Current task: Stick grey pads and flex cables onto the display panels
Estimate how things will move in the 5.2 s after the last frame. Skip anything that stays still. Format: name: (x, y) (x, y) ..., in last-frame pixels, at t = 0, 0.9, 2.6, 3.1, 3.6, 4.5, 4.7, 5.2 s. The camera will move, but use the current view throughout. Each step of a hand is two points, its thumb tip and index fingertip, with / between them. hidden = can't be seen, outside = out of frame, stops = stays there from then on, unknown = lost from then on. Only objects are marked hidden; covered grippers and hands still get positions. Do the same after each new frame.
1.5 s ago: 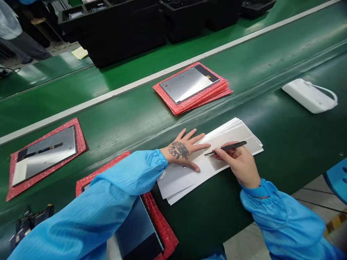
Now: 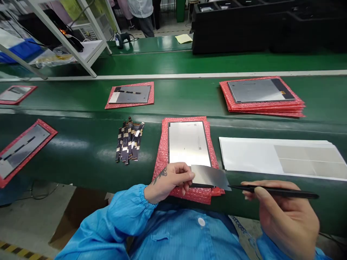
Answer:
black tweezers: (274, 191) (241, 190) (200, 196) hidden hidden (192, 162) (193, 161) (191, 167)
grey adhesive pad: (210, 177) (201, 178) (200, 178) (195, 178) stops
black flex cable: hidden hidden hidden hidden hidden (184, 148) (190, 146) (191, 149)
left hand: (200, 174)/(188, 177) (187, 179)/(183, 188) (184, 183)/(190, 174) (169, 179)/(168, 164) (132, 148)/(128, 149) (184, 165)/(180, 171) (183, 166)/(180, 171) (180, 183)/(183, 178)
right hand: (250, 184)/(260, 184) (230, 184)/(235, 186) (202, 194)/(195, 182) unknown

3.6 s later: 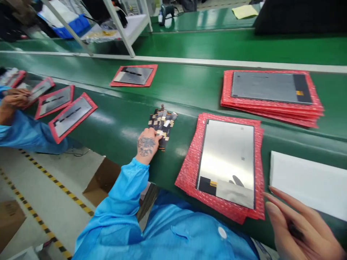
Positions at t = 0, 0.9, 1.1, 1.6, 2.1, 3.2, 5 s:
black tweezers: hidden (238, 176) (237, 173) (227, 177) (225, 178) (257, 190) hidden
black flex cable: hidden (224, 153) (232, 153) (229, 156) (228, 157) (218, 161) hidden
left hand: (159, 137)/(156, 137) (226, 175)/(217, 179) (221, 175)/(215, 179) (211, 191)/(215, 187) (210, 191)/(215, 188) (191, 167)/(184, 154) unknown

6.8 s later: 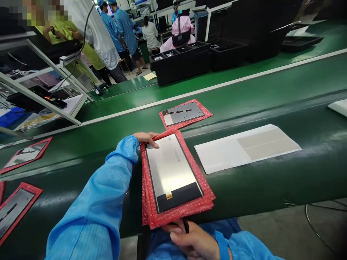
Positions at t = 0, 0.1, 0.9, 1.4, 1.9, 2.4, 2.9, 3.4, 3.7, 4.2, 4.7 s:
black tweezers: (186, 225) (190, 226) (302, 139) (276, 133) (273, 134) (286, 141) (321, 133) (251, 157) (226, 185) (222, 189) (222, 189)
grey adhesive pad: hidden hidden (248, 151) (248, 151) (248, 151) (252, 148) (254, 139) (203, 164) (189, 189) (187, 196) (187, 196)
white backing sheet with grey pads: (247, 148) (247, 148) (247, 148) (247, 148) (247, 148) (236, 150) (225, 150) stops
left hand: (159, 148)/(167, 141) (159, 149)/(166, 141) (213, 168)/(219, 155) (250, 157)/(251, 136) (246, 157)/(250, 137) (241, 159)/(251, 138) (230, 140)/(229, 134) (184, 169)/(181, 172) (173, 189)/(169, 195) (172, 194)/(168, 203) (172, 194)/(169, 204)
right hand: (173, 244)/(168, 231) (181, 239)/(180, 239) (287, 133)/(278, 135) (265, 131)/(270, 135) (263, 131)/(267, 136) (270, 140)/(278, 141) (294, 132)/(310, 131) (232, 160)/(244, 154) (216, 185)/(221, 181) (212, 188)/(218, 188) (213, 189)/(217, 187)

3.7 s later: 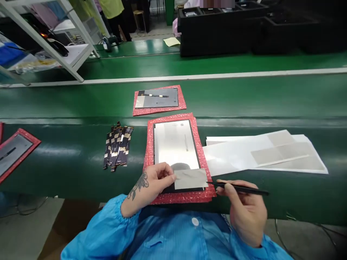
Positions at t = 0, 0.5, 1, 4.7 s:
black tweezers: (239, 188) (231, 189) (230, 189) (197, 179)
grey adhesive pad: (191, 178) (187, 183) (187, 183) (182, 182)
left hand: (178, 177)/(171, 180) (174, 179)/(167, 186) (173, 179)/(167, 187) (138, 173)/(129, 186)
right hand: (226, 184)/(232, 181) (220, 185)/(225, 186) (220, 186)/(224, 186) (182, 180)/(181, 179)

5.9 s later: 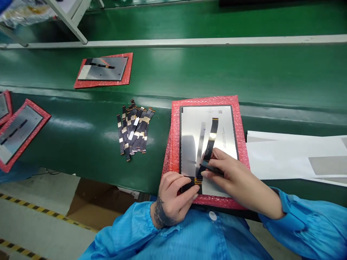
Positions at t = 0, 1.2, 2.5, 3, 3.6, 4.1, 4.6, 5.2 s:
display panel on red bubble wrap: (209, 148) (209, 151) (141, 68) stops
black tweezers: (213, 168) (250, 170) outside outside outside outside outside (291, 210)
grey adhesive pad: (218, 187) (220, 185) hidden (121, 74) stops
grey adhesive pad: hidden hidden (333, 168) (333, 168) (333, 168) outside (271, 194) (220, 185)
black flex cable: (210, 144) (200, 151) (139, 65) stops
left hand: (194, 193)/(199, 187) (176, 171)/(173, 175) (206, 45)/(202, 44) (315, 175)/outside outside outside (274, 200)/(230, 195) (207, 192)/(198, 204)
right hand: (205, 169)/(208, 178) (245, 165)/(244, 171) outside outside outside outside outside (270, 202)/(270, 197)

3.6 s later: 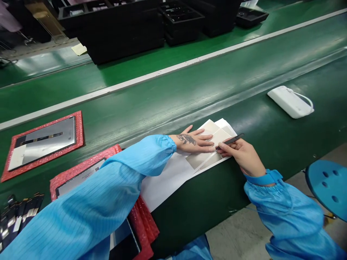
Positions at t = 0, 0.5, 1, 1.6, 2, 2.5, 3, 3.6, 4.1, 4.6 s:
black tweezers: (229, 142) (248, 207) outside (155, 242) (159, 241) (159, 240) (158, 241) (157, 242) (157, 243) (160, 239)
grey adhesive pad: (198, 159) (191, 203) (120, 251) (125, 241) (129, 239) (130, 240) (130, 241) (131, 240) (131, 238) (132, 237)
left hand: (213, 153)/(213, 144) (207, 154)/(220, 136) outside outside outside outside outside outside outside outside
right hand: (217, 143)/(221, 143) (226, 213)/(230, 208) outside (138, 249)/(153, 231) (145, 243)/(153, 234) (147, 241)/(154, 235) (147, 241)/(152, 236) (146, 242)/(151, 237) (144, 242)/(151, 236) (147, 241)/(154, 234)

